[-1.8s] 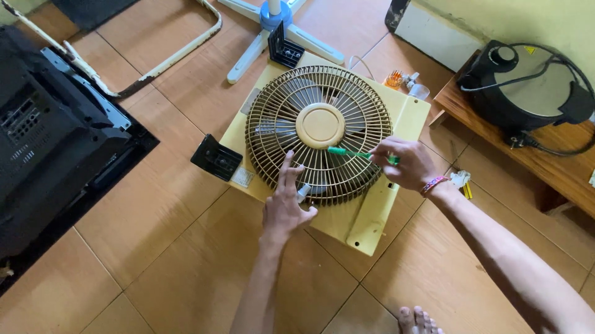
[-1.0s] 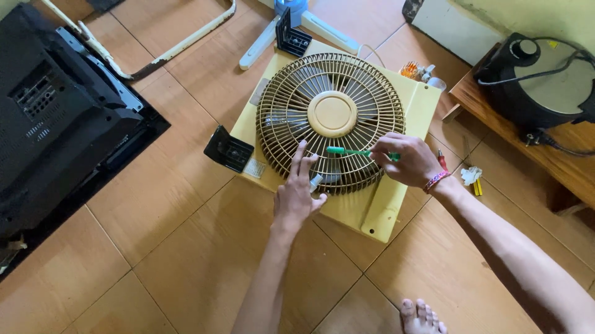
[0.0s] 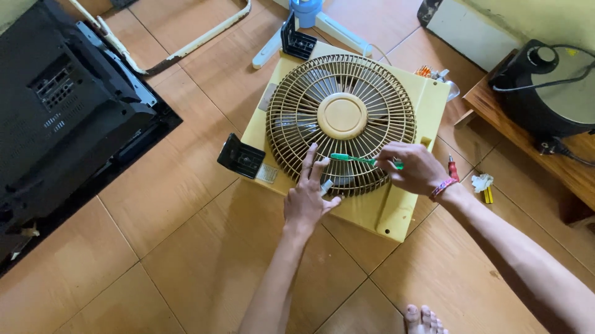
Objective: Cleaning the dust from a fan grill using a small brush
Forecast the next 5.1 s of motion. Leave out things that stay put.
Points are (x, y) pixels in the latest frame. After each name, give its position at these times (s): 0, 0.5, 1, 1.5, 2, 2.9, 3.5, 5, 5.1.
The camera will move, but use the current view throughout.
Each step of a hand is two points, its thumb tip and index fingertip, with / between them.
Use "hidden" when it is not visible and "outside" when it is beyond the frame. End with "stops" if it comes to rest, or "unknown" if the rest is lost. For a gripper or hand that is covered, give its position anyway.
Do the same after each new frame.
green toothbrush: (366, 161) (370, 169) (374, 160) (374, 163) (368, 167) (360, 164) (351, 156) (356, 150) (354, 149)
small clear spray bottle: (324, 188) (326, 189) (327, 190) (326, 190) (327, 191) (333, 194) (310, 187) (318, 187) (318, 187)
left hand: (336, 196)/(326, 164) (338, 194)/(326, 162) (339, 193)/(323, 156) (340, 195)/(318, 154) (342, 195)/(319, 155) (345, 192)/(322, 154) (333, 187)/(307, 154) (342, 186)/(307, 160) (340, 187)/(308, 162)
right hand: (379, 161)/(381, 166) (384, 168)/(385, 170) (387, 160)/(388, 164) (388, 164)/(386, 166) (380, 167)/(377, 170) (371, 168)/(368, 167) (361, 162)/(357, 160) (367, 155)/(359, 151) (367, 155)/(359, 152)

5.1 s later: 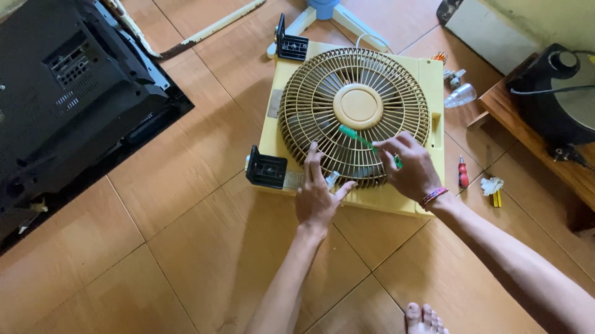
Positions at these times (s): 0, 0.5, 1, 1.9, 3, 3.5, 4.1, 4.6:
green toothbrush: (370, 145) (364, 153) (357, 146) (354, 148) (381, 129) (375, 141) (375, 140) (371, 148)
small clear spray bottle: (331, 180) (334, 180) (337, 181) (340, 180) (342, 182) (342, 181) (343, 182) (350, 184)
left hand: (353, 182)/(323, 155) (355, 181)/(326, 158) (356, 182)/(333, 156) (356, 185)/(342, 159) (358, 184)/(341, 161) (357, 184)/(340, 161) (356, 184)/(341, 162) (354, 180)/(353, 150)
right hand: (383, 151)/(376, 148) (374, 161)/(369, 161) (366, 153)/(365, 151) (362, 155)/(360, 155) (391, 135)/(388, 130) (385, 146)/(381, 139) (387, 143)/(383, 142) (382, 152)/(378, 149)

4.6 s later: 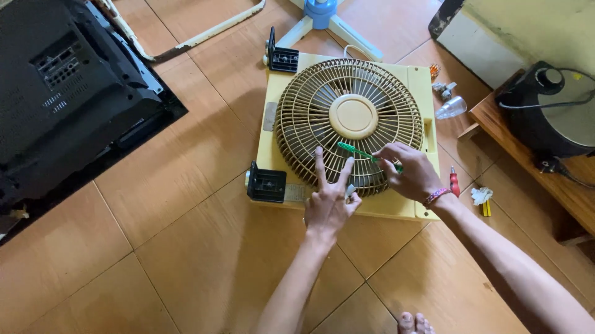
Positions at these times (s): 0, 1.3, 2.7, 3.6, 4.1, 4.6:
green toothbrush: (369, 157) (386, 150) (384, 148) (390, 141) (397, 138) (409, 141)
small clear spray bottle: (349, 192) (345, 193) (344, 191) (342, 189) (340, 189) (335, 188)
left hand: (352, 187)/(352, 158) (350, 190)/(351, 155) (352, 191)/(350, 155) (348, 190)/(348, 155) (349, 192)/(347, 155) (339, 190)/(345, 155)
right hand: (379, 161)/(375, 158) (401, 153)/(394, 154) (398, 148)/(392, 147) (401, 141)/(397, 137) (406, 135)/(405, 136) (416, 141)/(414, 138)

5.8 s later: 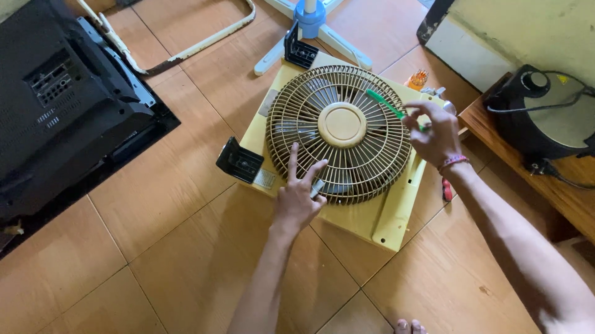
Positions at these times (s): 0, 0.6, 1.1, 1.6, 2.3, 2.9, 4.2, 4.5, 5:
green toothbrush: (397, 112) (379, 113) (364, 108) (357, 109) (340, 132) (333, 152) (341, 147) (345, 152) (345, 166)
small clear spray bottle: (316, 189) (314, 187) (312, 186) (310, 186) (327, 171) (329, 168) (332, 177) (310, 174) (299, 203)
left hand: (318, 195)/(327, 161) (317, 194)/(326, 159) (315, 194)/(326, 159) (312, 193)/(324, 158) (333, 180)/(321, 148) (333, 187)/(323, 156) (338, 187)/(329, 166) (337, 165)/(322, 166) (281, 150)/(298, 189)
right hand: (403, 116)/(401, 106) (385, 116)/(378, 113) (374, 111)/(366, 107) (368, 107)/(361, 107) (344, 140)/(336, 128) (341, 164)/(332, 149) (343, 159)/(339, 146) (352, 165)/(348, 153) (352, 178)/(348, 165)

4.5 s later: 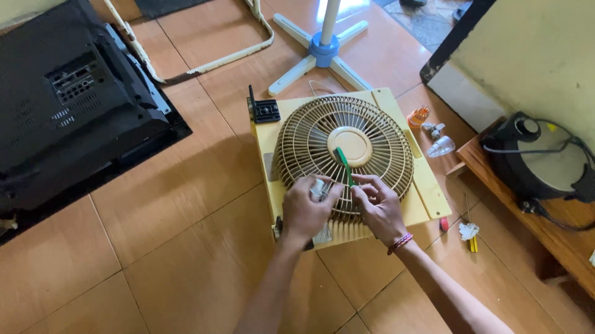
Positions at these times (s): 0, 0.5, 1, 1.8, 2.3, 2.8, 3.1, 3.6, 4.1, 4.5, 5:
green toothbrush: (350, 176) (349, 189) (347, 196) (350, 198) (339, 192) (342, 191) (358, 190) (402, 198) (404, 229) (405, 245) (380, 249)
small clear spray bottle: (317, 193) (306, 219) hidden hidden hidden (328, 109) (355, 113) (388, 150) (394, 203) (384, 226) (348, 237)
left hand: (343, 187)/(329, 187) (293, 169)/(307, 206) (292, 165)/(305, 203) (283, 140)/(271, 165) (288, 108)/(284, 144) (332, 94)/(321, 123) (361, 102)/(350, 125) (398, 137)/(382, 169) (409, 192)/(388, 217) (397, 218)/(377, 241) (358, 227)/(346, 253)
right hand: (356, 189)/(353, 177) (355, 200)/(352, 188) (354, 208)/(351, 194) (357, 213)/(354, 197) (343, 207)/(341, 192) (346, 206)/(346, 190) (361, 205)/(360, 191) (403, 203)/(404, 197) (405, 229)/(406, 224) (407, 245)/(407, 239) (382, 254)/(383, 245)

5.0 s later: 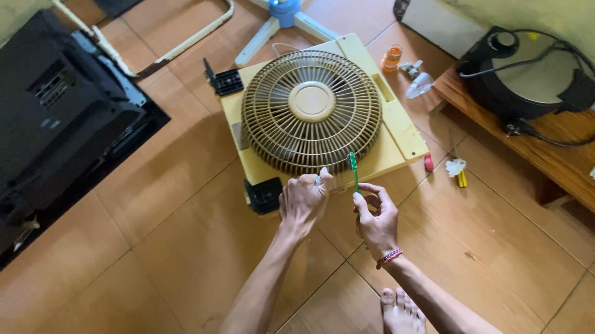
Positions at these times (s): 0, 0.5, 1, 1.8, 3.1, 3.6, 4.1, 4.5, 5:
green toothbrush: (357, 191) (334, 186) (293, 177) (273, 164) (311, 164) (296, 180) stops
small clear spray bottle: (318, 183) (272, 191) (228, 170) (203, 136) (243, 150) (232, 157) (239, 177) stops
left hand: (326, 171)/(320, 199) (273, 174)/(278, 210) (226, 155)/(236, 189) (201, 120)/(215, 150) (242, 136)/(246, 169) (241, 147)/(243, 166) (257, 183)/(256, 177) stops
right hand: (358, 195)/(360, 187) (336, 194)/(337, 183) (297, 188)/(296, 174) (276, 178)/(276, 164) (311, 175)/(314, 162) (303, 192)/(298, 177) (309, 186)/(299, 180) (307, 188)/(298, 182) (303, 186)/(294, 177)

